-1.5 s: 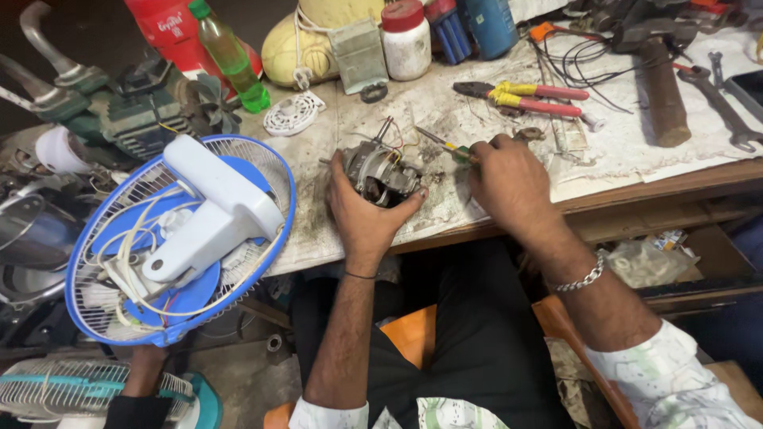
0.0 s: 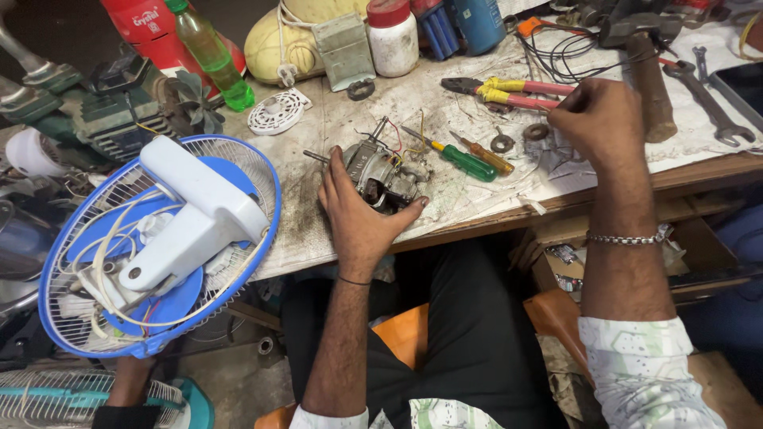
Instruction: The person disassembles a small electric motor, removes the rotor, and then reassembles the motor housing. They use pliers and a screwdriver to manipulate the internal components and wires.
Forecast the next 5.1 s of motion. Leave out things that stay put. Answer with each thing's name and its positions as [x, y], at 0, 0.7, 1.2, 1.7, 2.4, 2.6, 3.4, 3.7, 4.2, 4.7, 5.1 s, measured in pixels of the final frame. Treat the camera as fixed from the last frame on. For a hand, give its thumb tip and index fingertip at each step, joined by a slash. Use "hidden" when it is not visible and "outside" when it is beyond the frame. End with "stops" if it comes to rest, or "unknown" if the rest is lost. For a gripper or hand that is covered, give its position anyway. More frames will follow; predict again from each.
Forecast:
small amber tester screwdriver: [486, 155] [486, 155] [486, 155] [486, 155] [486, 155] [486, 155] [486, 155] [476, 158] [459, 163] [443, 167] [445, 164]
left hand: [421, 203]/[331, 149] [417, 207]/[335, 144] [407, 217]/[351, 147] [406, 215]/[350, 147] [409, 215]/[351, 147] [414, 213]/[352, 147] [417, 212]/[354, 147] [422, 207]/[352, 147] [394, 157]/[393, 144] [382, 161]/[392, 152] [381, 161]/[390, 154]
right hand: [554, 115]/[563, 108] [496, 137]/[497, 119] [411, 169]/[411, 159] [411, 170]/[410, 157] [402, 170]/[415, 163] [391, 163]/[408, 162] [400, 163]/[409, 156] [433, 129]/[439, 124] [482, 142]/[496, 145] [427, 176]/[432, 155] [424, 173]/[429, 154]

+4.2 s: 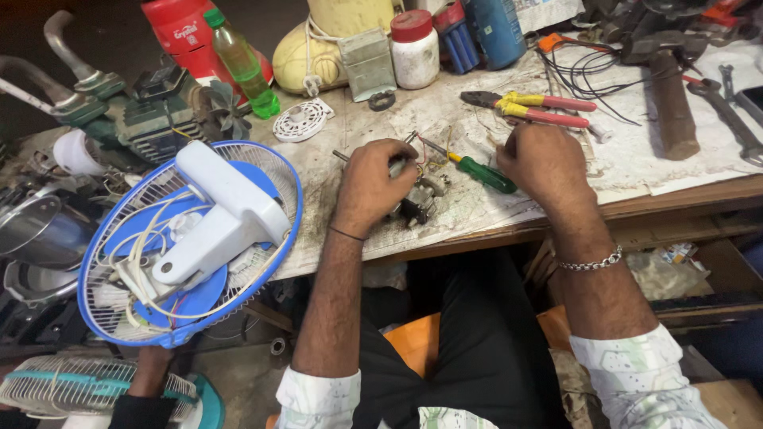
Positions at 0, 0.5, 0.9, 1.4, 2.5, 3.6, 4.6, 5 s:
small amber tester screwdriver: [475, 176] [457, 178] [458, 176] [458, 176] [441, 174] [451, 173] [445, 167] [441, 169]
left hand: [412, 166]/[411, 153] [400, 170]/[410, 161] [398, 169]/[408, 164] [398, 169]/[406, 163] [391, 163]/[402, 159] stops
right hand: [500, 154]/[513, 157] [444, 186]/[449, 165] [440, 183]/[447, 164] [439, 183]/[446, 168] [433, 178]/[458, 179] [433, 176]/[449, 167] [435, 182]/[445, 164] [431, 173]/[440, 167]

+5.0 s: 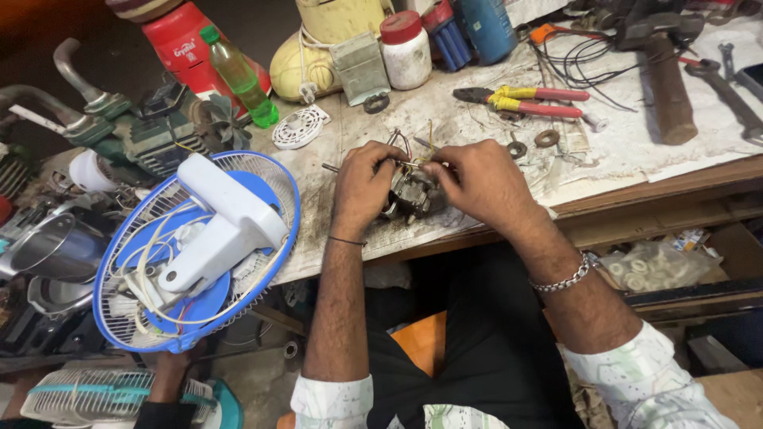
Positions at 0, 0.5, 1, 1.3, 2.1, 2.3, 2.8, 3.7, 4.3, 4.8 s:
green-handled screwdriver: hidden hidden [463, 163] [466, 145] [474, 183] stops
small amber tester screwdriver: [438, 167] [439, 170] [498, 125] [500, 127] [510, 137] stops
left hand: [390, 162]/[401, 158] [390, 163]/[401, 159] [401, 164]/[398, 156] [413, 181]/[398, 162] [405, 182]/[403, 157] stops
right hand: [430, 172]/[439, 165] [426, 175]/[426, 159] [490, 137]/[498, 115] [460, 153]/[466, 140] [493, 196]/[476, 173] [487, 199]/[470, 173] [482, 192]/[470, 169] [466, 192]/[477, 175] [479, 190]/[482, 175] [476, 194]/[477, 177]

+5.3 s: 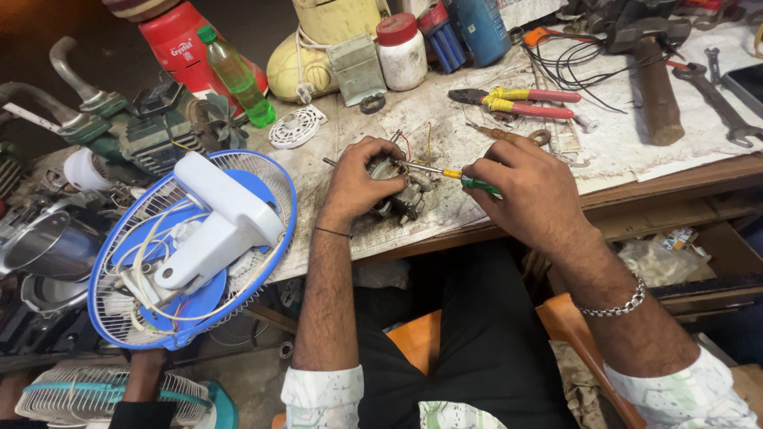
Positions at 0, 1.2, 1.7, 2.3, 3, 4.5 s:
left hand: [401, 182]/[397, 160] [411, 182]/[393, 155] [417, 181]/[400, 160] [421, 182]/[408, 161] stops
right hand: [470, 192]/[473, 175] [481, 198]/[459, 175] [478, 201]/[476, 178] [474, 201]/[474, 178] [494, 195]/[460, 166] [479, 203]/[472, 180]

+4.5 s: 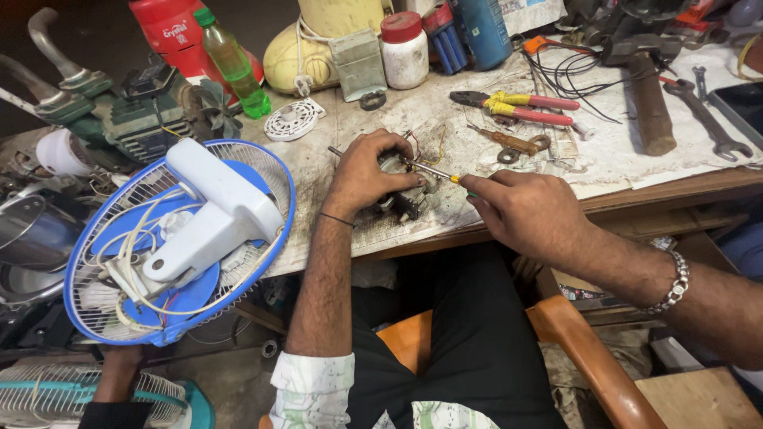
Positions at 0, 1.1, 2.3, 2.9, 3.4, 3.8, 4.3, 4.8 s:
left hand: [419, 183]/[408, 158] [419, 184]/[402, 136] [421, 186]/[410, 162] stops
right hand: [475, 205]/[468, 182] [473, 182]/[467, 182] [467, 197]/[480, 184] [467, 210]/[472, 192] [468, 202]/[468, 172] [471, 186]/[476, 155] [470, 186]/[476, 153] [470, 193]/[475, 139]

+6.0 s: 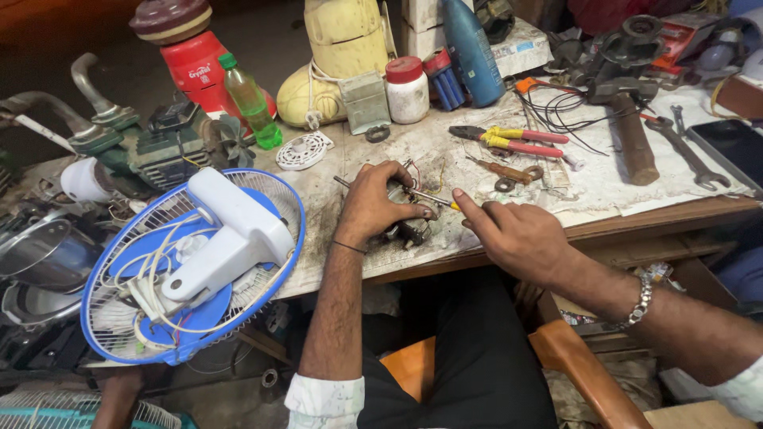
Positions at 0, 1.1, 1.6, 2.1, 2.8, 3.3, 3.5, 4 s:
green-handled screwdriver: [463, 209] [471, 214] [470, 213] [470, 213] [473, 211] [477, 213] [472, 214] [471, 214]
right hand: [471, 227]/[456, 189] [475, 231]/[474, 174] [475, 227]/[470, 175] [479, 226]/[464, 184] [475, 227]/[471, 185] [480, 231]/[478, 175] stops

